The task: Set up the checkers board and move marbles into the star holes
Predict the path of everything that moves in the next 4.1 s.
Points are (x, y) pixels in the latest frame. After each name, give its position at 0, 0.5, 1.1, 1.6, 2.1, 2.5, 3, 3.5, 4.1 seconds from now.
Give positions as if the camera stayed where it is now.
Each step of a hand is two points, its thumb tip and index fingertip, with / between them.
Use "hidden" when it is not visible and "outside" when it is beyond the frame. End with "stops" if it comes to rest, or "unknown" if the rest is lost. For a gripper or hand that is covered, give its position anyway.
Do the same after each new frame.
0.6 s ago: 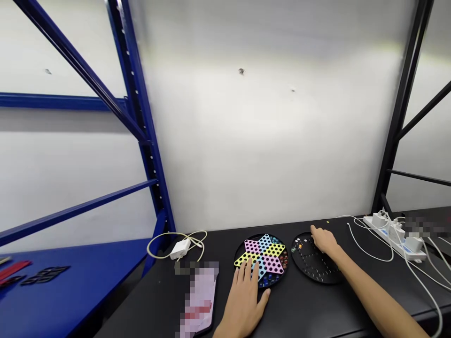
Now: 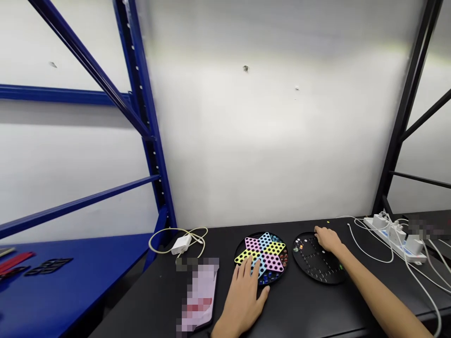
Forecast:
handful of yellow-green marbles: hidden hidden hidden hidden hidden (307, 251) (295, 247) hidden hidden
left hand: (265, 284)/(261, 261) (265, 284)/(261, 260) (266, 285)/(261, 260) (266, 285)/(261, 260) (262, 284)/(259, 271) (261, 283)/(257, 263) (256, 290)/(247, 274) (247, 278)/(239, 262) (239, 272)/(233, 257)
right hand: (317, 233)/(316, 233) (308, 231)/(308, 234) (292, 244)/(292, 246) (297, 261)/(298, 266) (296, 264)/(303, 277) (301, 235)/(306, 249) (293, 229)/(286, 234) (234, 231)/(239, 241) (233, 248)/(235, 249)

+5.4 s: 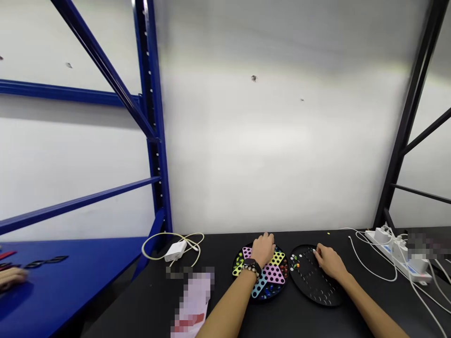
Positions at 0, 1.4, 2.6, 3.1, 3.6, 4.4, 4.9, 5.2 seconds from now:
left hand: (275, 245)/(274, 242) (238, 247)/(234, 257) (308, 278)/(305, 269) (311, 266)/(310, 262) (321, 275)/(316, 268) (299, 280)/(302, 282) (302, 290)/(303, 292) (303, 287)/(305, 289)
right hand: (316, 250)/(320, 256) (336, 273)/(343, 282) (322, 247)/(330, 266) (315, 252)/(316, 265) (307, 254)/(313, 264) (328, 255)/(326, 252) (322, 253)/(320, 249) (291, 242)/(292, 243)

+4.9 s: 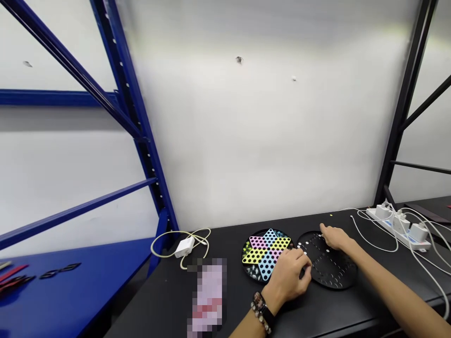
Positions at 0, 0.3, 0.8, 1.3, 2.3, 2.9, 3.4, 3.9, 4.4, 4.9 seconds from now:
round Chinese checkers board with colorful star: (268, 253) (268, 253) (268, 253) (268, 253) (268, 253) (268, 253) (271, 256) (270, 250) (269, 243) (273, 247)
left hand: (308, 268)/(309, 270) (309, 267)/(311, 268) (302, 262)/(303, 266) (304, 264)/(305, 269) (303, 263)/(306, 266) (303, 262)/(305, 265) (275, 246)/(272, 237) (277, 257)/(268, 237) (267, 245)/(258, 237) (273, 247)/(266, 236)
right hand: (324, 234)/(322, 230) (295, 226)/(296, 227) (252, 236)/(254, 235) (253, 231)/(255, 232) (256, 222)/(257, 230) (265, 233)/(264, 233) (276, 233)/(275, 235) (288, 240)/(286, 244) (289, 242)/(288, 241) (288, 238)/(287, 233)

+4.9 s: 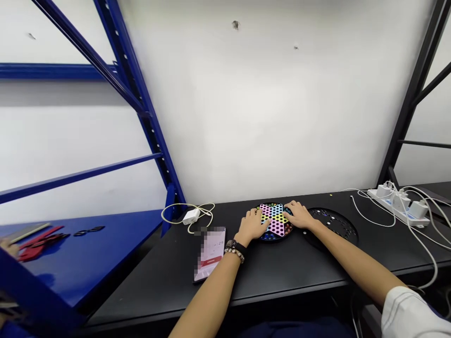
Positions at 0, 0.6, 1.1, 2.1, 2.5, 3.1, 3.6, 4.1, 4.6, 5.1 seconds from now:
round Chinese checkers board with colorful star: (270, 220) (272, 220) (272, 220) (273, 221) (278, 228) stops
left hand: (269, 219)/(263, 210) (270, 219)/(263, 210) (270, 219)/(264, 209) (269, 219)/(263, 209) (274, 226)/(273, 213) (277, 226)/(275, 214) stops
right hand: (284, 212)/(284, 208) (282, 207)/(284, 212) (282, 207)/(286, 213) (300, 199)/(302, 205) (286, 208)/(282, 208) (280, 212)/(280, 209) (280, 209)/(281, 212) (282, 208)/(286, 217) stops

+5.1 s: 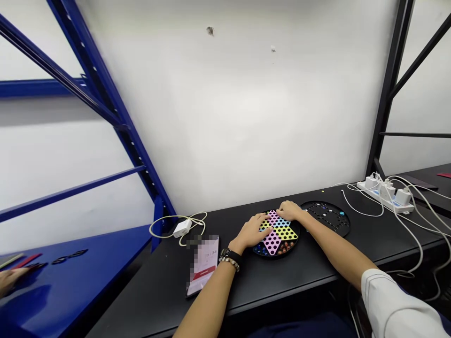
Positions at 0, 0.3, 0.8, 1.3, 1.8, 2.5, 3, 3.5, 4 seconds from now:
right hand: (278, 211)/(281, 217) (277, 211)/(282, 218) (276, 207)/(282, 217) (295, 199)/(300, 208) (291, 205)/(291, 208) (277, 212)/(284, 219) (279, 203)/(289, 215) (298, 197)/(303, 205) (270, 219)/(269, 215)

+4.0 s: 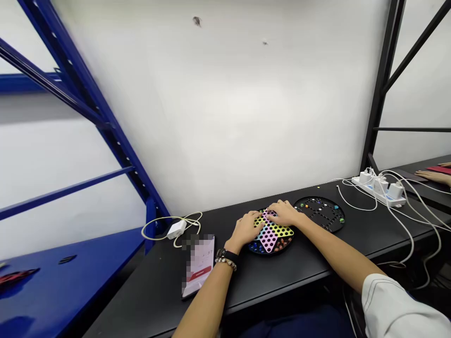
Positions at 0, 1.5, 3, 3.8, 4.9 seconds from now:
right hand: (266, 218)/(265, 213) (271, 203)/(280, 214) (271, 208)/(280, 215) (282, 195)/(288, 205) (268, 215)/(274, 214)

